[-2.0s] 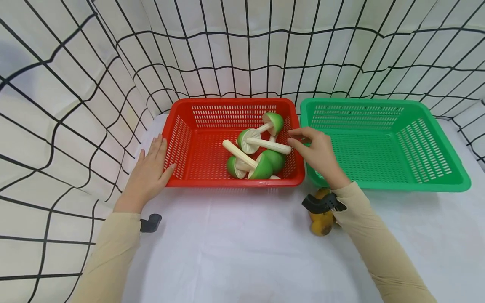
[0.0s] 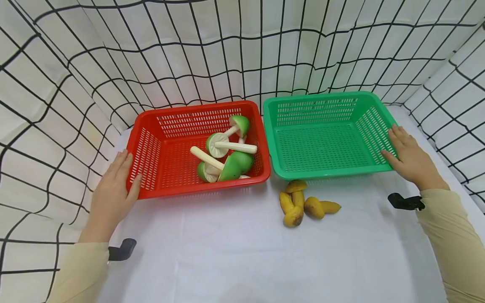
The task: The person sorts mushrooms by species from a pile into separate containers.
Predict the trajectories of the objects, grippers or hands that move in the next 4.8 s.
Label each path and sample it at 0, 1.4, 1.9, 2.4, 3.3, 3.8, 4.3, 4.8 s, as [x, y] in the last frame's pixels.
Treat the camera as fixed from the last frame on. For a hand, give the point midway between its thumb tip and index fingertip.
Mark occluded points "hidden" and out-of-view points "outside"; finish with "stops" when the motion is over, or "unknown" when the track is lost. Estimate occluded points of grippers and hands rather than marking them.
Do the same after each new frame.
yellow-brown mushroom: [290, 210] [291, 210] [290, 210] [291, 210] [294, 206] [294, 203] [297, 199] [284, 181]
left hand: [128, 165] [282, 215] [283, 216] [283, 219] [285, 217] [284, 214] [285, 211] [274, 195]

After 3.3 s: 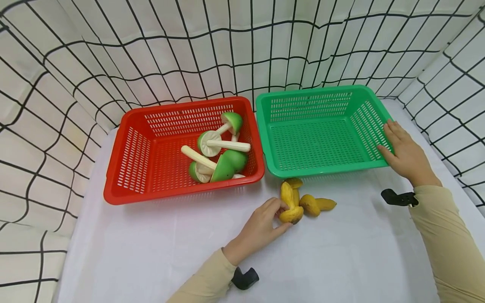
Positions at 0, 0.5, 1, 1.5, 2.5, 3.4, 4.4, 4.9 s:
yellow-brown mushroom: [289, 205] [289, 202] [292, 199] [279, 180] [281, 161] [283, 151] [283, 155] [283, 156]
left hand: [280, 217] [280, 215] [280, 212] [269, 196] [271, 173] [275, 161] stops

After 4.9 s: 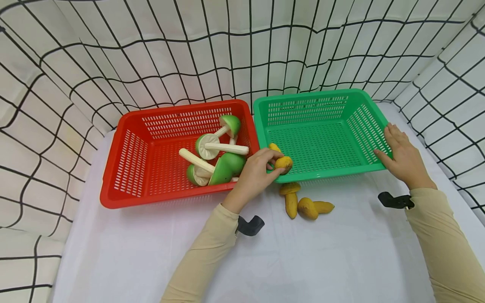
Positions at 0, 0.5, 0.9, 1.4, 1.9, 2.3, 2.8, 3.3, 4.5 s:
yellow-brown mushroom: [281, 158] [288, 165] [293, 165] stops
left hand: [274, 164] [274, 164] [275, 166] [276, 174] [280, 192] [280, 200] [276, 203] [275, 201] [282, 204]

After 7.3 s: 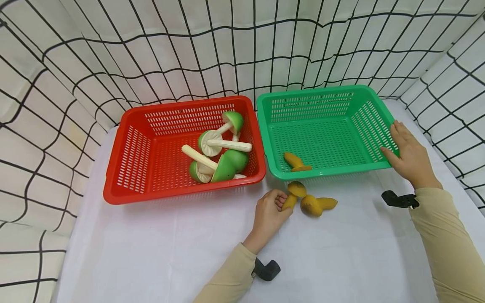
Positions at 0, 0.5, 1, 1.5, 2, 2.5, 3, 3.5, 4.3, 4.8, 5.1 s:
yellow-brown mushroom: [294, 194] [296, 194] [300, 194] [303, 193] [305, 191] [305, 182] [302, 173] [301, 172] [297, 162] stops
left hand: [278, 203] [279, 203] [282, 203] [285, 202] [287, 200] [285, 191] [283, 183] [282, 181] [280, 171] stops

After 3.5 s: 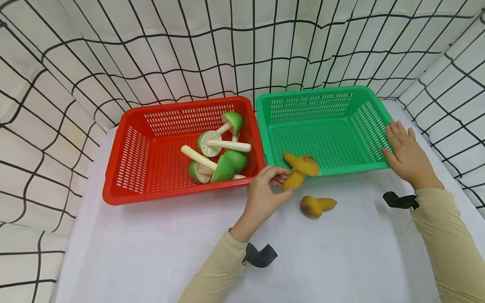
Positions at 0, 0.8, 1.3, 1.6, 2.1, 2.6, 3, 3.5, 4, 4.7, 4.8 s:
yellow-brown mushroom: [301, 172] [297, 162] [296, 161] [295, 160] [294, 161] [285, 166] stops
left hand: [282, 182] [279, 171] [280, 169] [281, 169] [280, 169] [279, 168] [278, 170] [284, 183] [290, 193] [293, 202] [293, 202]

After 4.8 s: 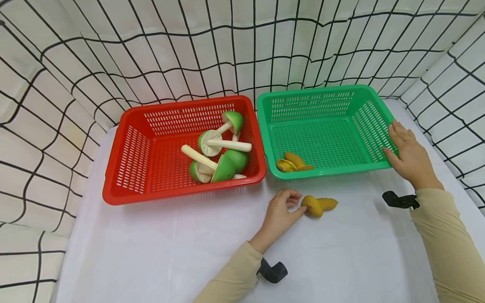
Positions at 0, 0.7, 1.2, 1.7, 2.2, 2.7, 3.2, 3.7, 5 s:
yellow-brown mushroom: [318, 205] [319, 204] [319, 206] [319, 208] [317, 208] [320, 207] [323, 205] [324, 201] [293, 160]
left hand: [294, 202] [301, 205] [300, 207] [300, 208] [298, 208] [299, 206] [301, 205] [301, 201] [273, 163]

